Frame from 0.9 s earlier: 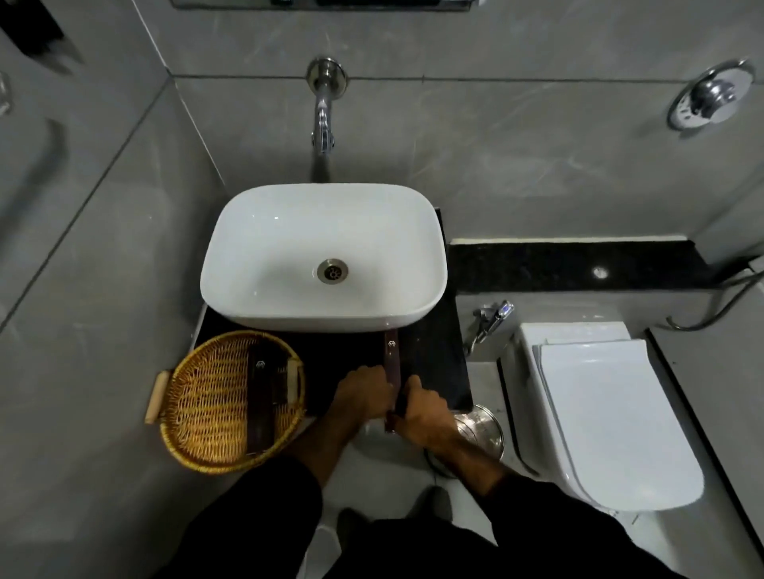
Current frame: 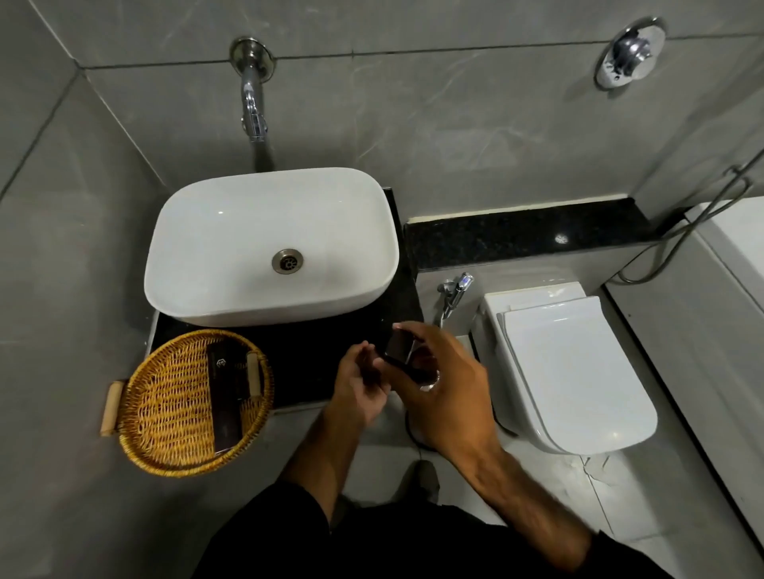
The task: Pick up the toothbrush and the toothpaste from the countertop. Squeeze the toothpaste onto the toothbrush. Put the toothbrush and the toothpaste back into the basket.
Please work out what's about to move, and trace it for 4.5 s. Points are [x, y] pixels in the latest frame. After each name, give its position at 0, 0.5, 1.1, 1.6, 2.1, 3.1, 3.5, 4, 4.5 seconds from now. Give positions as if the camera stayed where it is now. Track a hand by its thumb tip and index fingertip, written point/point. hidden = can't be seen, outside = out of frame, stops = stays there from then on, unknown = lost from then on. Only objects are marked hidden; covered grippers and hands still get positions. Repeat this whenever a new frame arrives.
long dark brown cardboard box: [399, 352] [407, 334] [442, 326] [478, 280] [474, 421] [436, 406] [436, 406] [436, 406] hidden
white toothbrush: hidden hidden [410, 387] [418, 307] [469, 299] [448, 420] [318, 394] [218, 417] [185, 408]
small blue and white toothpaste tube: hidden hidden hidden [423, 345] [474, 333] [396, 407] [298, 401] [183, 416] [167, 383]
left hand: [370, 346]/[381, 344] [403, 346]/[416, 343] [420, 352]/[434, 358] [428, 340]/[427, 343] [466, 326]/[471, 328] [442, 389]/[417, 396] [296, 332]/[296, 350] [176, 402]/[188, 384] [171, 387]/[172, 383]
right hand: [381, 368]/[399, 329] [392, 360]/[411, 295] [448, 311]/[475, 254] [543, 300]/[596, 279] [464, 418]/[471, 409] [444, 377]/[427, 392] [296, 389]/[284, 402] [211, 392]/[193, 395] [178, 385]/[188, 387]

